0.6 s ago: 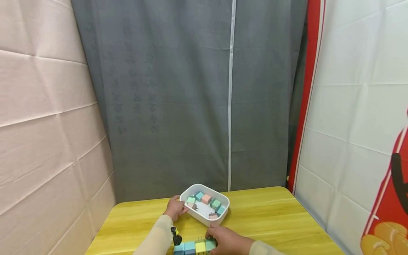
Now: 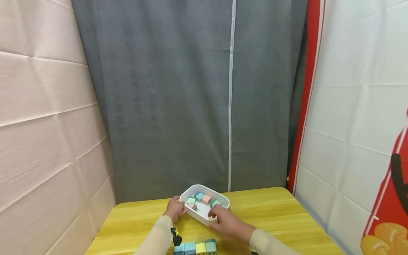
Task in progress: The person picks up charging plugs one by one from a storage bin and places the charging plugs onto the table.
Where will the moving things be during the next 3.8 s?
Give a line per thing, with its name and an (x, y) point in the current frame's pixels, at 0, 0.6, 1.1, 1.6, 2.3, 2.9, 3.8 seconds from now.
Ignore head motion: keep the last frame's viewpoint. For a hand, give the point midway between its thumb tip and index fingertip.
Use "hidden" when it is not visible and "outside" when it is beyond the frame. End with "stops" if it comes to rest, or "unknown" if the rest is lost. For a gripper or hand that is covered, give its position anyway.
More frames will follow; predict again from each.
right hand: (208, 225) (208, 216) (209, 218) (209, 219) (209, 217) (207, 213) (211, 218)

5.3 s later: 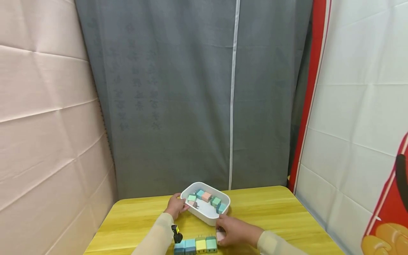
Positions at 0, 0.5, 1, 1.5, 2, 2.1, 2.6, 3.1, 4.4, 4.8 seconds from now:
blue charging plug: (222, 208) (222, 208) (222, 208) (222, 208) (222, 208) (222, 208) (222, 208) (217, 209) (211, 211) (211, 210)
right hand: (217, 241) (217, 244) (217, 247) (217, 246) (218, 226) (219, 220) (219, 208) (217, 211) (210, 214) (209, 215)

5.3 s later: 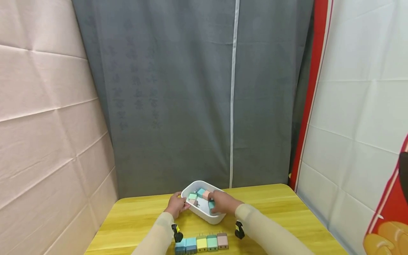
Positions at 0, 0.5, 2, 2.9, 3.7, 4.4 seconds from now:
blue charging plug: (212, 205) (217, 205) (230, 227) (231, 237) stops
right hand: (209, 210) (213, 210) (228, 234) (229, 242) (229, 245) (226, 240)

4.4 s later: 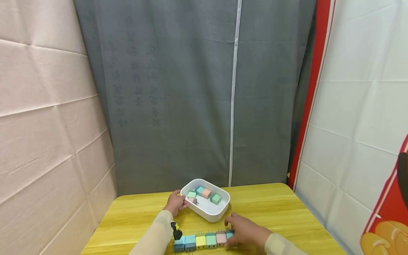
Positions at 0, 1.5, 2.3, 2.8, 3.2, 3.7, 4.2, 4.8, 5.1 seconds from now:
green charging plug: (216, 199) (214, 201) (213, 201) (213, 201) (214, 203) (215, 203) (215, 196) (224, 201) (228, 212)
right hand: (225, 238) (213, 204) (212, 205) (212, 205) (213, 206) (213, 205) (213, 199) (222, 206) (228, 217)

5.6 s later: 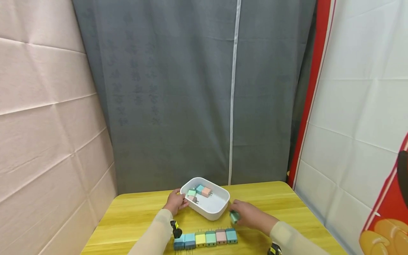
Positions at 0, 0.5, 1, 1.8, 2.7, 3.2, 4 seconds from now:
green charging plug: (235, 217) (237, 224) (240, 231) (240, 234) stops
right hand: (233, 222) (235, 228) (238, 234) (238, 238) (236, 235) (229, 217) (199, 204)

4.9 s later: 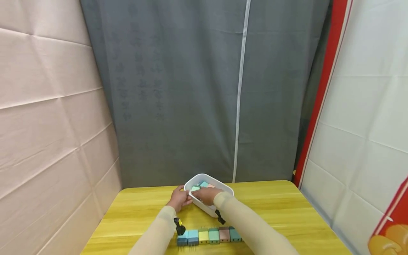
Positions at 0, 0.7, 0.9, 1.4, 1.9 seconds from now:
pink charging plug: hidden (199, 196) (200, 196) (206, 198) (212, 199)
right hand: (194, 202) (198, 201) (200, 203) (205, 204) (209, 202)

